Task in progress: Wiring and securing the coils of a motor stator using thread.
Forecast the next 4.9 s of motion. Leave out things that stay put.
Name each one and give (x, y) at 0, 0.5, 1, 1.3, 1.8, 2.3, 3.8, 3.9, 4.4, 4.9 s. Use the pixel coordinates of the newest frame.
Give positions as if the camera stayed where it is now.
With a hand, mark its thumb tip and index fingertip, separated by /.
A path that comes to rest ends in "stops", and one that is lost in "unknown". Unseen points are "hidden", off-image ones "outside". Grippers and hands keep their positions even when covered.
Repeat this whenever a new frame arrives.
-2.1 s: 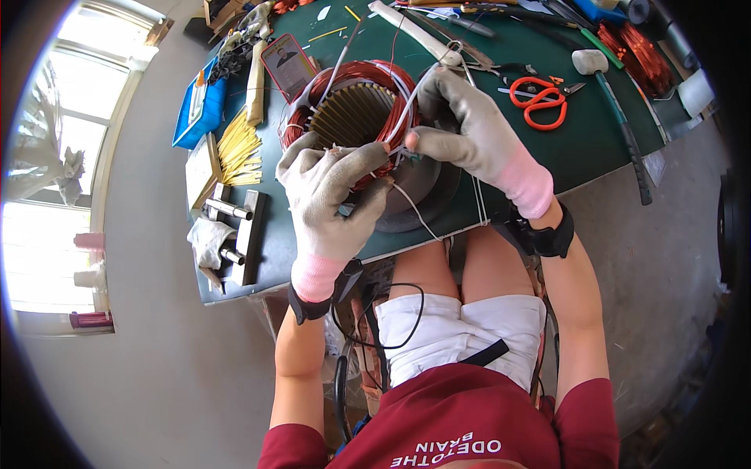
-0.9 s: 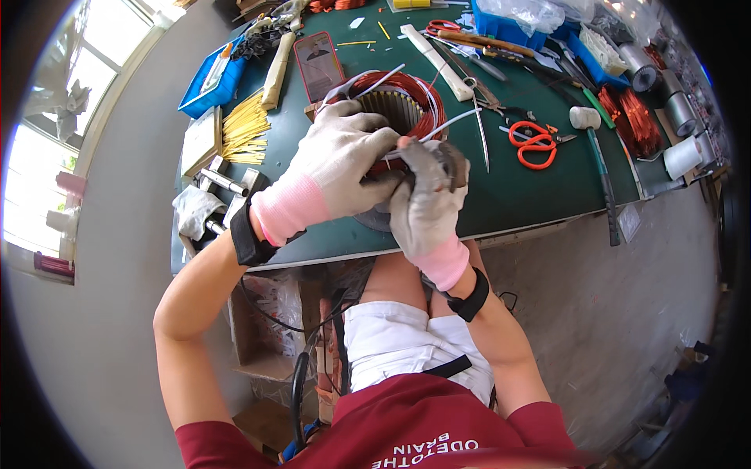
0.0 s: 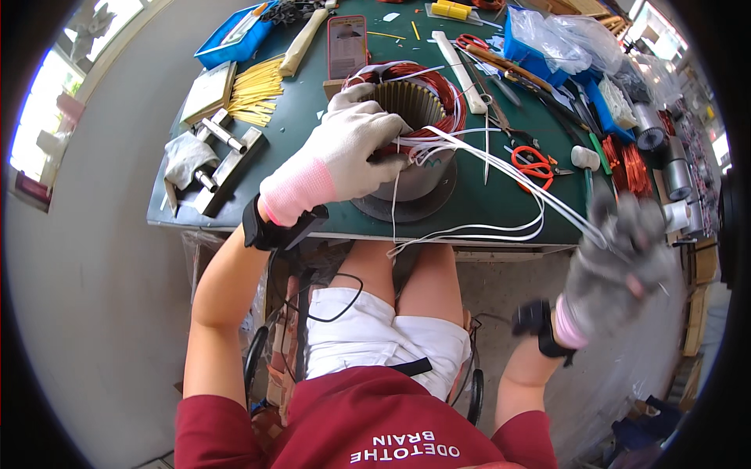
motor stator with copper coils: (407, 127) (393, 124) (398, 123) (397, 118) (403, 120) (399, 119) (398, 106) (393, 107) (400, 110) (397, 114)
white lacing thread: (528, 188) (468, 266) (411, 228) (455, 230) (493, 238) (415, 210) (418, 234) (392, 211) (409, 206) (413, 227)
left hand: (395, 159)/(399, 131) (380, 166)/(385, 136) (397, 175)/(399, 143) (394, 169)/(399, 137) (398, 172)/(403, 144) (400, 171)/(406, 142) (399, 161)/(433, 151) (403, 166)/(435, 151) (398, 145)/(403, 131) (410, 161)/(401, 147)
right hand: (622, 268)/(619, 282) (560, 410)/(557, 407) (488, 270)/(488, 286) (526, 269)/(516, 268) (543, 326)/(536, 344) (430, 171)/(440, 171) (463, 185)/(442, 187) (482, 147)/(475, 153) (442, 202)/(422, 209) (433, 211)/(422, 222)

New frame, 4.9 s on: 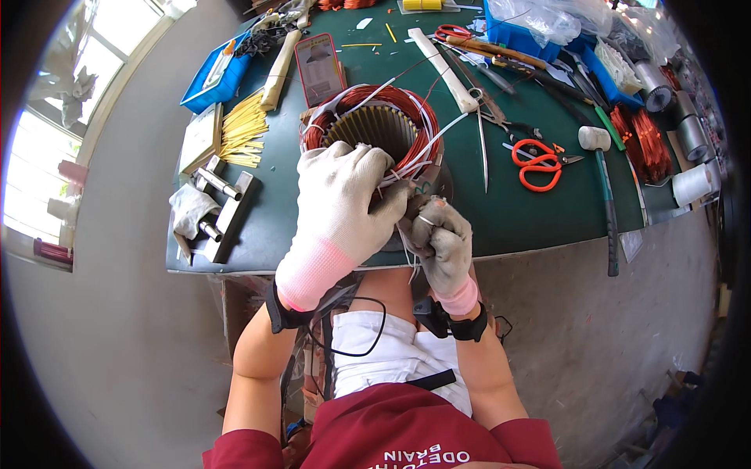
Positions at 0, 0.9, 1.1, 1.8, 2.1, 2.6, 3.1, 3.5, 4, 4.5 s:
motor stator with copper coils: (375, 141) (384, 141) (367, 147) (362, 157) (364, 143) (385, 149) (379, 151) (379, 151) (382, 150) (374, 147)
white lacing thread: (411, 256) (441, 245) (436, 264) (451, 242) (409, 267) (440, 210) (465, 254) (460, 311) (439, 274) (394, 255)
left hand: (397, 189)/(385, 176) (389, 186)/(387, 159) (359, 186)/(358, 166) (334, 153)/(342, 158) (396, 193)/(392, 164) (384, 188)/(378, 173) (378, 190)/(372, 171) (378, 192)/(378, 169) (387, 188)/(382, 167) (385, 192)/(380, 174)
right hand: (430, 237)/(420, 248) (486, 146)/(483, 158) (483, 113)/(488, 129) (505, 150)/(505, 169) (443, 227)/(435, 243) (469, 219)/(445, 210) (557, 323)/(561, 322) (568, 268)/(558, 247) (511, 239)/(503, 219) (390, 119)/(402, 107)

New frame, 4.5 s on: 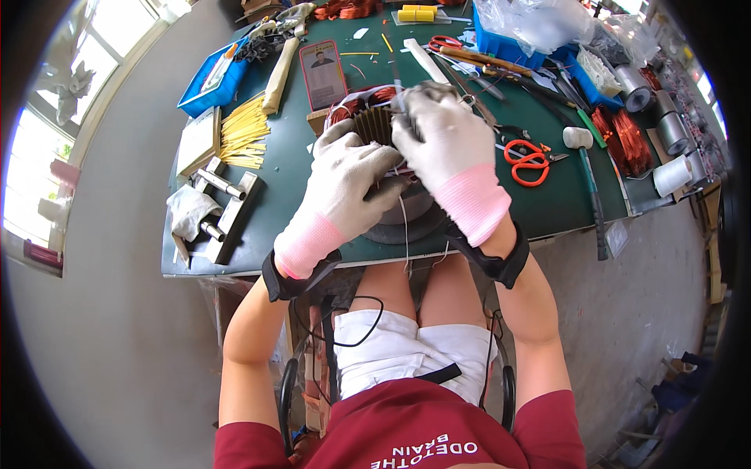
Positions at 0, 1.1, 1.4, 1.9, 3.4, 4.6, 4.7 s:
motor stator with copper coils: (387, 143) (392, 144) (396, 143) (404, 143) (388, 145) stops
white lacing thread: (407, 244) (451, 227) (458, 231) (474, 213) (464, 244) (465, 232) (461, 234)
left hand: (397, 185)/(393, 168) (406, 183)/(404, 164) (409, 186)/(408, 167) (407, 181)/(406, 162) (388, 183)/(397, 159) (393, 182)/(401, 165) (397, 180)/(404, 165)
right hand: (402, 118)/(413, 107) (376, 48)/(375, 62) (398, 43)/(392, 54) (466, 35)/(450, 40) (459, 133)/(452, 111) (413, 90)/(416, 83) (416, 83)/(418, 82)

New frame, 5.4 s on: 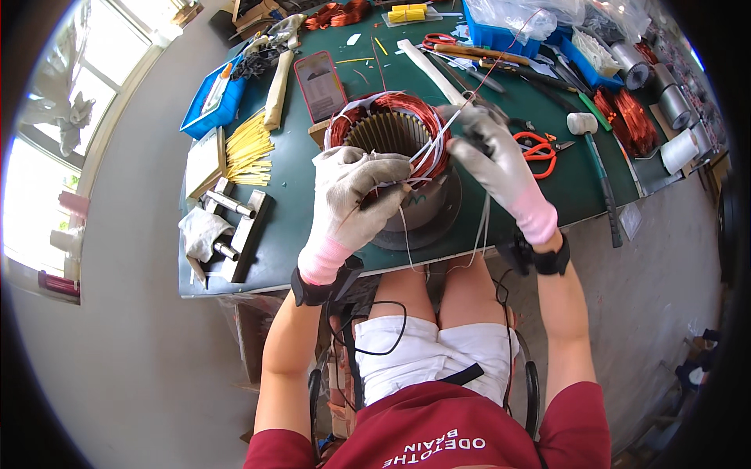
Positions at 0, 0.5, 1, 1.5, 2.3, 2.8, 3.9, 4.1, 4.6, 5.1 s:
white lacing thread: (476, 244) (409, 247) (442, 250) (447, 235) (427, 237) (534, 222) (429, 252) (455, 229) (423, 199) (423, 217)
left hand: (397, 194)/(404, 175) (398, 189)/(402, 175) (402, 186)/(406, 174) (406, 189)/(411, 175) (400, 186)/(406, 172) (398, 191)/(402, 178) (400, 186)/(403, 175) (408, 190)/(414, 175) stops
right hand: (458, 149)/(453, 123) (442, 198)/(425, 163) (437, 193)/(413, 143) (419, 159)/(406, 161) (441, 235)/(437, 186) (621, 351)/(626, 342) (493, 261)/(497, 235) (443, 183)/(455, 177) (473, 130)/(437, 138) (485, 182)/(462, 198)

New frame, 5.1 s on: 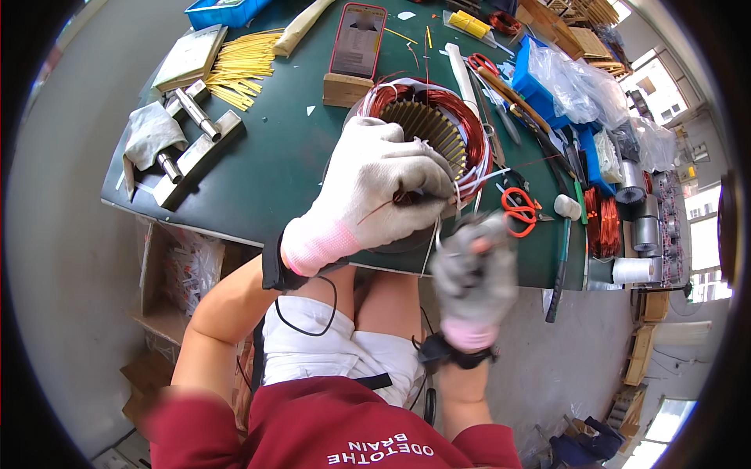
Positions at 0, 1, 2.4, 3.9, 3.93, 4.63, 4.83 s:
motor stator with copper coils: (422, 145) (432, 161) (429, 147) (427, 159) (429, 159) (438, 161) (423, 147)
white lacing thread: (434, 237) (413, 218) (433, 242) (416, 206) (417, 205) (421, 205) (439, 228)
left hand: (427, 201)/(434, 198) (379, 186)/(398, 156) (428, 204)/(429, 187) (393, 176)/(404, 165) (392, 176)/(404, 165) (418, 188)/(433, 167) (434, 198)/(440, 178)
right hand: (513, 236)/(482, 238) (430, 235)/(414, 235) (423, 253)/(418, 246) (421, 236)/(407, 230) (421, 236)/(407, 230) (426, 234)/(413, 228) (434, 237)/(420, 236)

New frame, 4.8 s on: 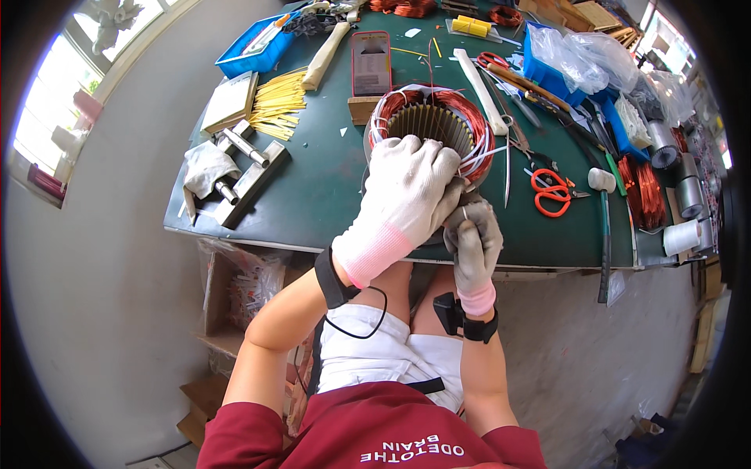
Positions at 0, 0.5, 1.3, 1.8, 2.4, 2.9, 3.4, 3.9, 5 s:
motor stator with copper coils: (431, 141) (432, 143) (434, 141) (433, 140) (429, 163) (429, 163) (438, 139) (438, 148) (415, 149)
white lacing thread: (464, 212) (432, 208) (432, 202) (434, 202) (434, 202) (435, 200) (459, 210) (437, 208) (469, 290)
left hand: (451, 184)/(451, 164) (415, 178)/(433, 162) (401, 178)/(414, 165) (394, 173)/(423, 164) (480, 106)/(482, 110) (550, 153)/(531, 145) (437, 178)/(442, 168) (439, 174)/(432, 161) (392, 136)/(391, 114)
right hand: (459, 221)/(448, 223) (438, 239)/(426, 236) (437, 231)/(423, 229) (440, 230)/(425, 227) (439, 239)/(426, 230) (443, 234)/(432, 226) (460, 228)/(445, 231) (464, 257)/(455, 242) (590, 415)/(578, 412)

